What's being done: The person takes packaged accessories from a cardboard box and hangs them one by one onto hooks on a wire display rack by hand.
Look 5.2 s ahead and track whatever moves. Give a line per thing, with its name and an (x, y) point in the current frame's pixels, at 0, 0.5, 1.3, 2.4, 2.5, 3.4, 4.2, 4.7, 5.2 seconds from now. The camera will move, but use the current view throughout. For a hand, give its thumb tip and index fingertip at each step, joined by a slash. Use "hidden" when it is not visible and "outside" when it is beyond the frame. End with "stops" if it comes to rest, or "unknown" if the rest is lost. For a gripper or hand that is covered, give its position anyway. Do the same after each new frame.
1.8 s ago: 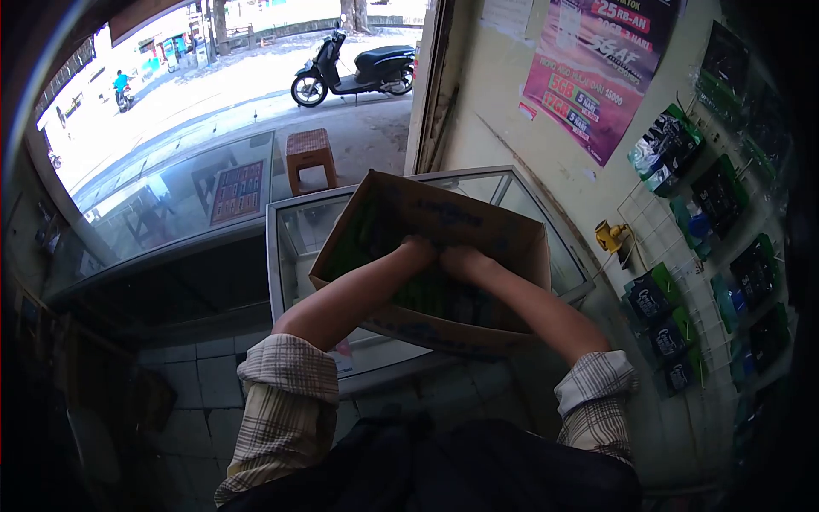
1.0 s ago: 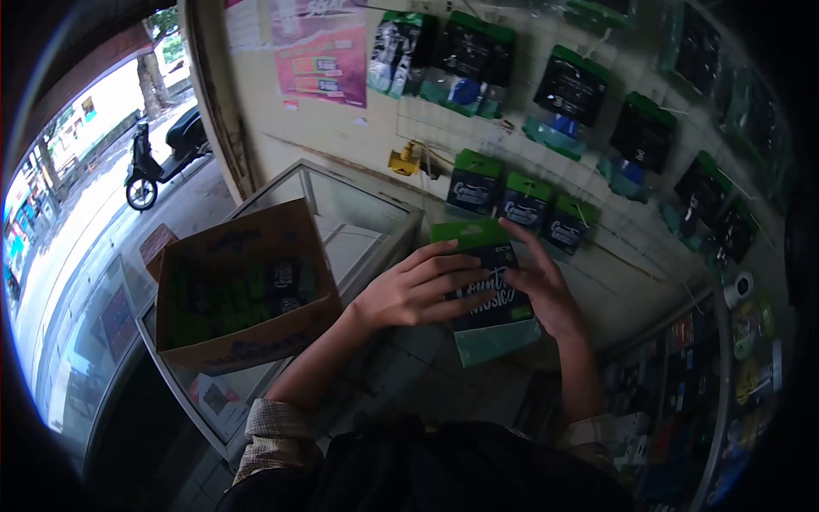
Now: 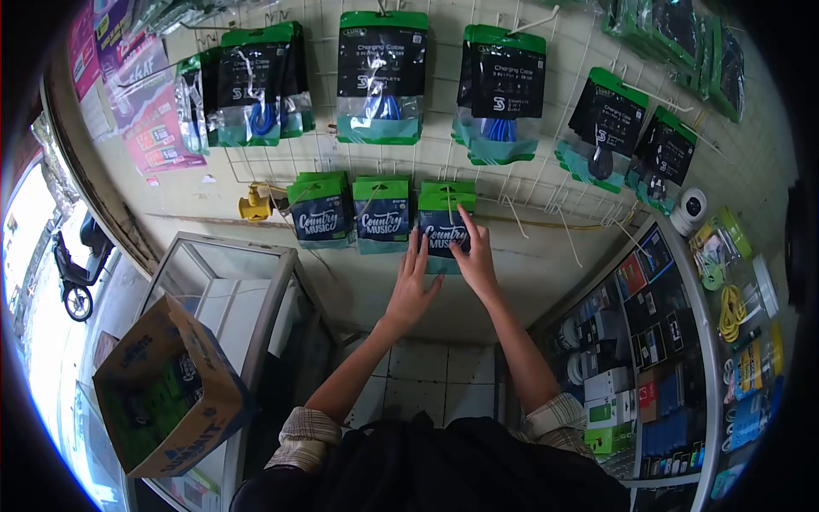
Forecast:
green and navy Country Music packet: hidden hidden hidden (140, 355) (162, 344) (446, 262) (447, 221) stops
left hand: (440, 277)/(424, 233) (436, 291)/(425, 250) (164, 385)/(151, 363) (113, 366)/(105, 364) (130, 354)/(123, 354) (433, 293)/(424, 257) (442, 270)/(430, 231) (306, 381)/(286, 351) (147, 384)/(141, 369)
right hand: (452, 245)/(461, 207) (455, 277)/(461, 245) (189, 386)/(175, 371) (129, 346)/(114, 337) (145, 344)/(121, 327) (458, 272)/(483, 235) (455, 254)/(472, 222) (316, 369)/(306, 351) (147, 382)/(129, 365)

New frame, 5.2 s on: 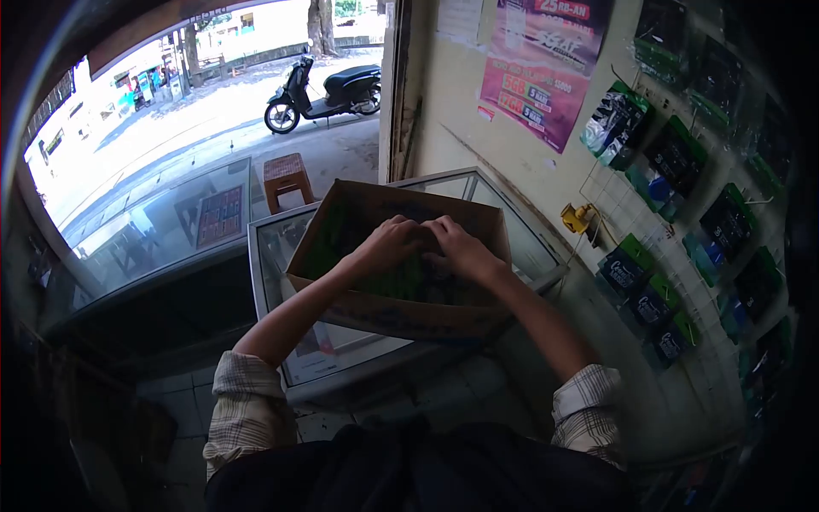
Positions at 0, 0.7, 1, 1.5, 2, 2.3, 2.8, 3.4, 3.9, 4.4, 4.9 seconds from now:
green and navy Country Music packet: hidden (430, 258) (468, 212) (640, 362) (672, 372) (676, 361) (676, 338) (671, 344) stops
left hand: (417, 244)/(419, 229) (439, 251)/(437, 223) (456, 215)/(461, 181) (644, 344)/(655, 310) (655, 370)/(665, 350) (660, 359)/(671, 347) (655, 361)/(675, 333) (598, 384)/(616, 358) (506, 309)/(513, 280) (413, 299)/(411, 292) (421, 265)/(420, 248)
right hand: (429, 246)/(424, 217) (433, 277)/(428, 245) (458, 249)/(473, 195) (636, 368)/(678, 348) (683, 371)/(700, 365) (685, 361)/(697, 355) (670, 348)/(690, 336) (582, 392)/(601, 380) (533, 301)/(539, 274) (436, 297)/(417, 268) (431, 271)/(426, 251)

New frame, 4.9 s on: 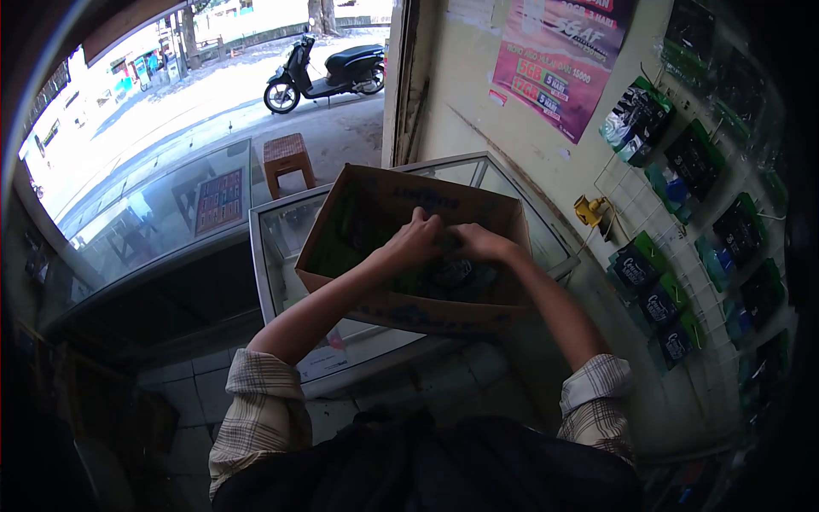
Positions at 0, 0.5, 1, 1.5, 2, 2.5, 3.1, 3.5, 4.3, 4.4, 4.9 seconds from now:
green and navy Country Music packet: (452, 265) (640, 316) (685, 406) (691, 376) (691, 365) stops
green and navy Country Music packet: hidden hidden hidden hidden hidden hidden hidden (420, 291) (669, 349) (678, 377) (691, 398)
left hand: (437, 257)/(435, 239) (624, 310)/(633, 266) (675, 403)/(693, 385) (679, 386)/(699, 370) (672, 395)/(692, 376) (588, 346)/(612, 333) (403, 280)/(400, 269) (403, 297)/(400, 279) (648, 345)/(669, 304) (661, 369)/(687, 342) (684, 392)/(705, 373)
right hand: (446, 263)/(441, 241) (648, 324)/(663, 305) (693, 409)/(709, 409) (693, 381)/(707, 375) (685, 390)/(698, 383) (607, 363)/(612, 349) (423, 297)/(413, 265) (427, 296)/(417, 274) (680, 352)/(685, 349) (687, 381)/(691, 378) (701, 396)/(702, 397)

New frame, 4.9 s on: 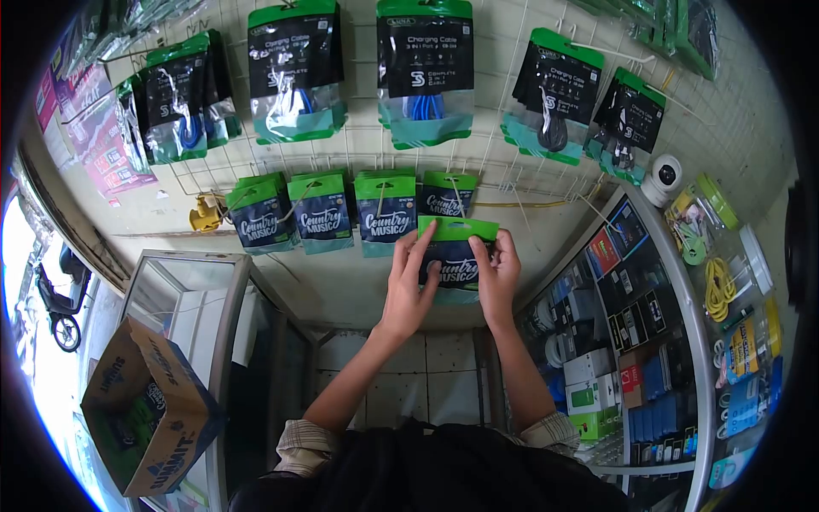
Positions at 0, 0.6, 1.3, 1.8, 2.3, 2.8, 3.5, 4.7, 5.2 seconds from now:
green and navy Country Music packet: (456, 260) (451, 203) (449, 206) (449, 206) (449, 206) (449, 206) (449, 206) hidden hidden
green and navy Country Music packet: hidden hidden hidden hidden (177, 416) (132, 410) (428, 327) (450, 207) (451, 208)
left hand: (435, 265)/(433, 223) (458, 244)/(449, 200) (334, 360)/(323, 325) (131, 410)/(118, 391) (158, 429)/(153, 419) (103, 401)/(94, 394) (412, 352)/(397, 308) (452, 240)/(440, 203) (361, 344)/(368, 322)
right hand: (472, 240)/(478, 236) (465, 199)/(474, 186) (342, 350)/(341, 330) (118, 399)/(105, 384) (175, 416)/(166, 408) (124, 408)/(121, 391) (447, 333)/(468, 310) (459, 223)/(467, 191) (379, 331)/(377, 314)

